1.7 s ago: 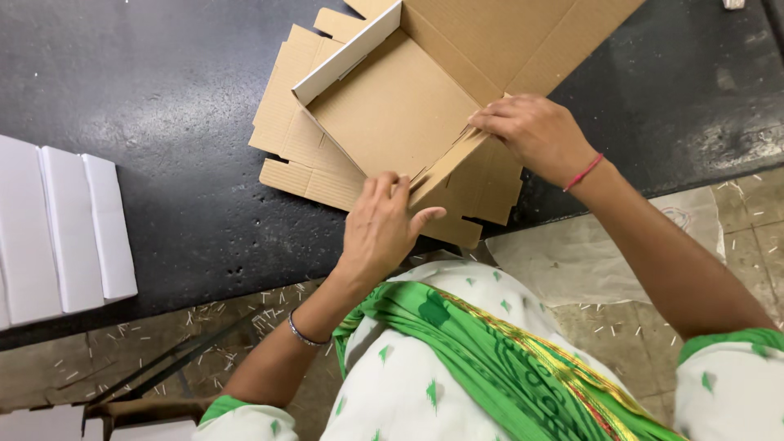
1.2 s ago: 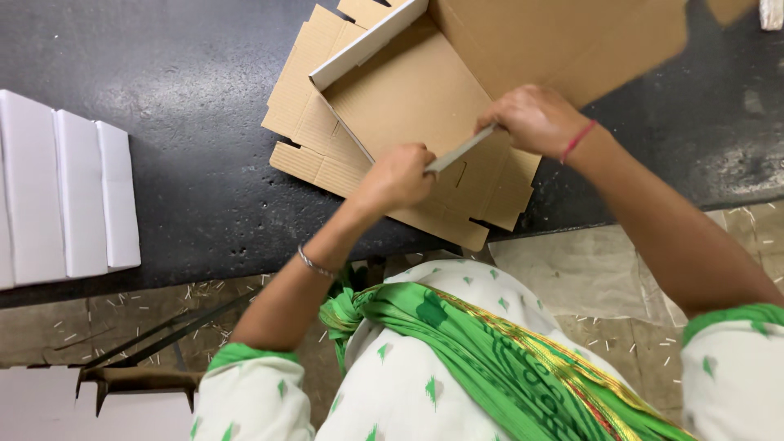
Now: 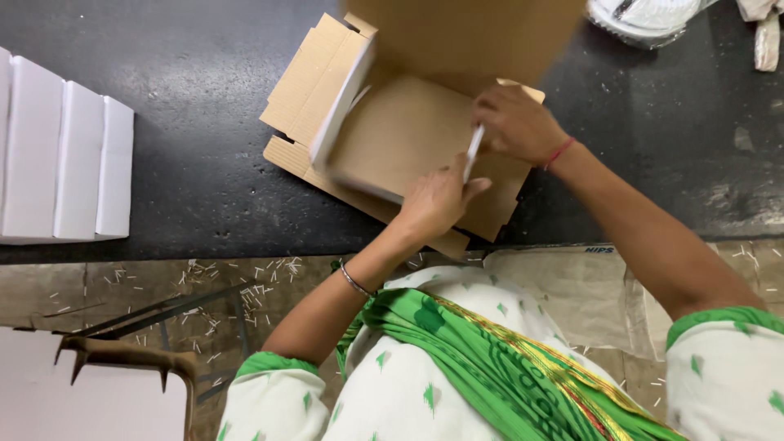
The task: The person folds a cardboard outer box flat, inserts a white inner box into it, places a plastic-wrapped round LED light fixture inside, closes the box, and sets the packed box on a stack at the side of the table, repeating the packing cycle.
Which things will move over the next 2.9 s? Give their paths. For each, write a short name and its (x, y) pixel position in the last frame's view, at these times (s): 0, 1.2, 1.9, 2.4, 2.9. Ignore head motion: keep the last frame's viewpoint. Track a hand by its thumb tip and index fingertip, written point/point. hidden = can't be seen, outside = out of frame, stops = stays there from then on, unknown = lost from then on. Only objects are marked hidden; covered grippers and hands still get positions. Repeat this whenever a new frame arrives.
white and brown cardboard mailer box: (404, 132) (397, 136) (429, 135) (434, 134) (438, 132)
plastic-wrapped round LED light: (643, 12) outside (427, 120) (434, 131) (434, 131)
left hand: (472, 177)/(456, 171) (373, 139)/(370, 106) (362, 182)/(364, 166) unknown
right hand: (479, 150)/(475, 123) (594, 49)/(616, 14) (453, 188)/(435, 156) unknown

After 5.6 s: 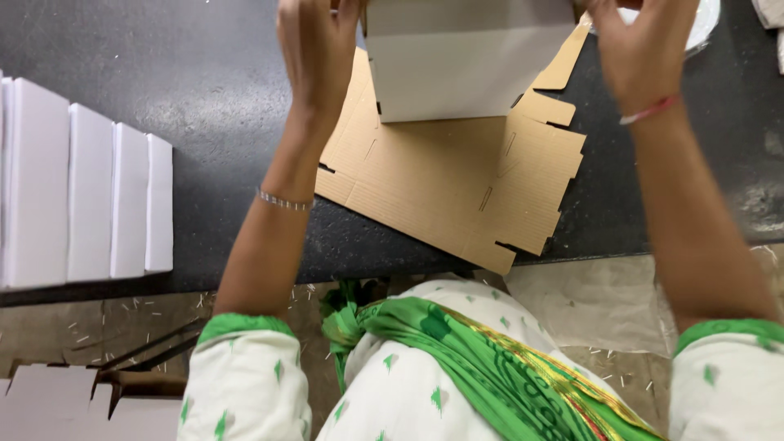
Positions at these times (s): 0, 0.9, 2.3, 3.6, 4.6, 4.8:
white and brown cardboard mailer box: (463, 59) (454, 166) hidden hidden hidden hidden
white and brown cardboard mailer box: (441, 172) (441, 172) (442, 147) (477, 144) stops
right hand: (593, 10)/(608, 9) (524, 166)/(505, 167) (546, 195)/(585, 166) (446, 278)/(423, 240) (591, 166)/(610, 154) (596, 170)/(609, 161)

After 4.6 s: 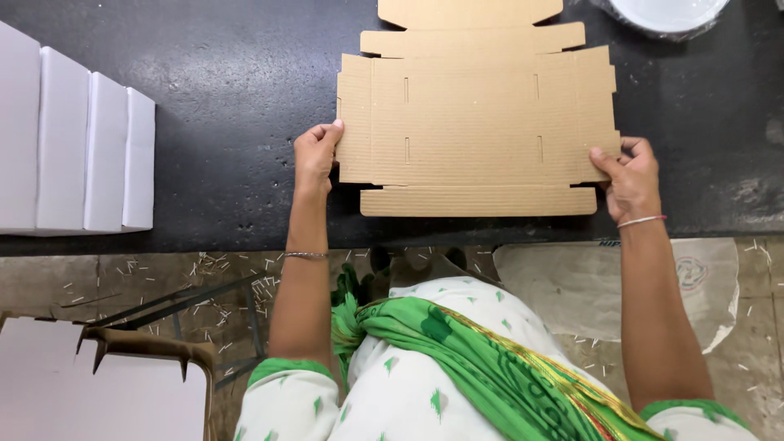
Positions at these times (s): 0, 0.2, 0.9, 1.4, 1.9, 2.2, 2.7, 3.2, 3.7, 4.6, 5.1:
white and brown cardboard mailer box: (473, 116) (474, 116) (467, 123) (466, 117) (452, 124) (459, 121) (463, 128) (467, 127) (461, 129) (474, 109) (476, 119)
left hand: (341, 114)/(346, 126) (306, 118)/(314, 122) (324, 182)/(324, 165) (362, 157)/(360, 140) (453, 191)/(436, 144) (386, 44)/(387, 60) (425, 81)/(415, 47) (431, 20)/(425, 28) (312, 148)/(325, 160) (303, 96)/(324, 82) (384, 1)/outside
right hand: (591, 147)/(612, 135) (596, 151)/(611, 142) (582, 168)/(594, 142) (576, 170)/(594, 138) (453, 167)/(462, 143) (552, 54)/(537, 56) (504, 75)/(537, 44) (528, 20)/(522, 43) (642, 156)/(613, 159) (498, 185)/(489, 177) (500, 187)/(493, 179)

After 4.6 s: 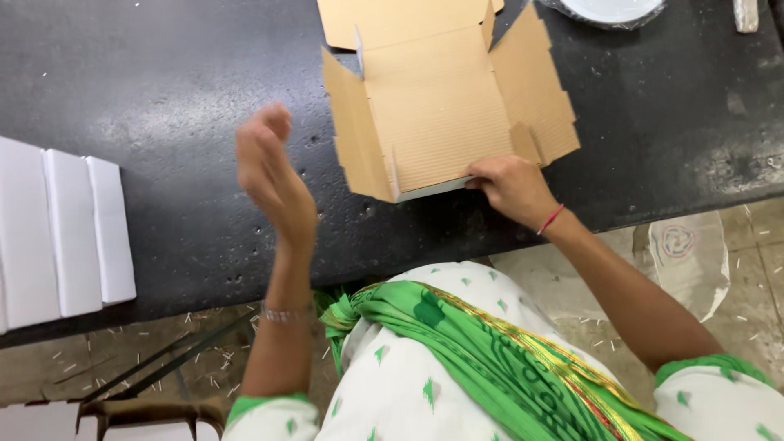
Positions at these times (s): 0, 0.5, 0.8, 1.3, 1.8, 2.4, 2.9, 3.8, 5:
white and brown cardboard mailer box: (439, 116) (442, 124) (444, 122) (436, 120) (450, 119) (460, 104) (455, 107) (391, 109) (387, 108)
left hand: (266, 134)/(285, 116) (331, 25)/(356, 17) (331, 26)/(365, 29) (349, 64)/(331, 45) (382, 91)/(349, 67) (437, 181)/(420, 167) (443, 172)/(426, 162) (413, 198)/(393, 167) (421, 175)/(410, 170)
right hand: (475, 185)/(465, 178) (477, 186)/(469, 179) (478, 185)/(470, 182) (472, 188)/(450, 178) (457, 199)/(444, 188) (493, 184)/(476, 165) (460, 177)/(470, 171) (488, 169)/(473, 141) (441, 165)/(444, 147)

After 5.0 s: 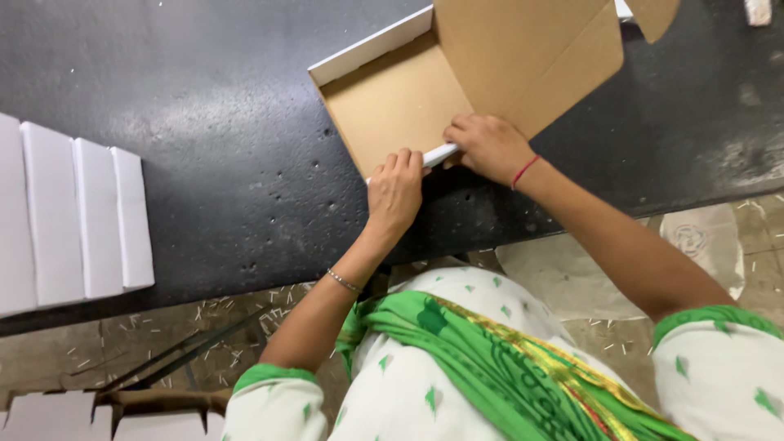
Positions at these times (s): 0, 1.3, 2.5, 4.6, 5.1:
white and brown cardboard mailer box: (398, 104) (410, 112) (417, 113) hidden hidden
plastic-wrapped round LED light: (624, 9) outside (413, 118) hidden hidden
left hand: (430, 171)/(419, 165) (437, 182)/(460, 160) outside unknown
right hand: (449, 161)/(452, 143) outside unknown

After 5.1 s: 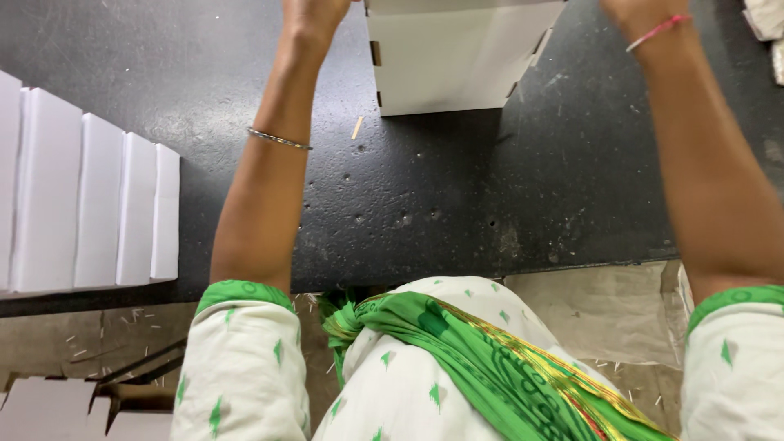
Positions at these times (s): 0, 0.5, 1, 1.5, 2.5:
white and brown cardboard mailer box: hidden (454, 52) (451, 58) (450, 62) (452, 148)

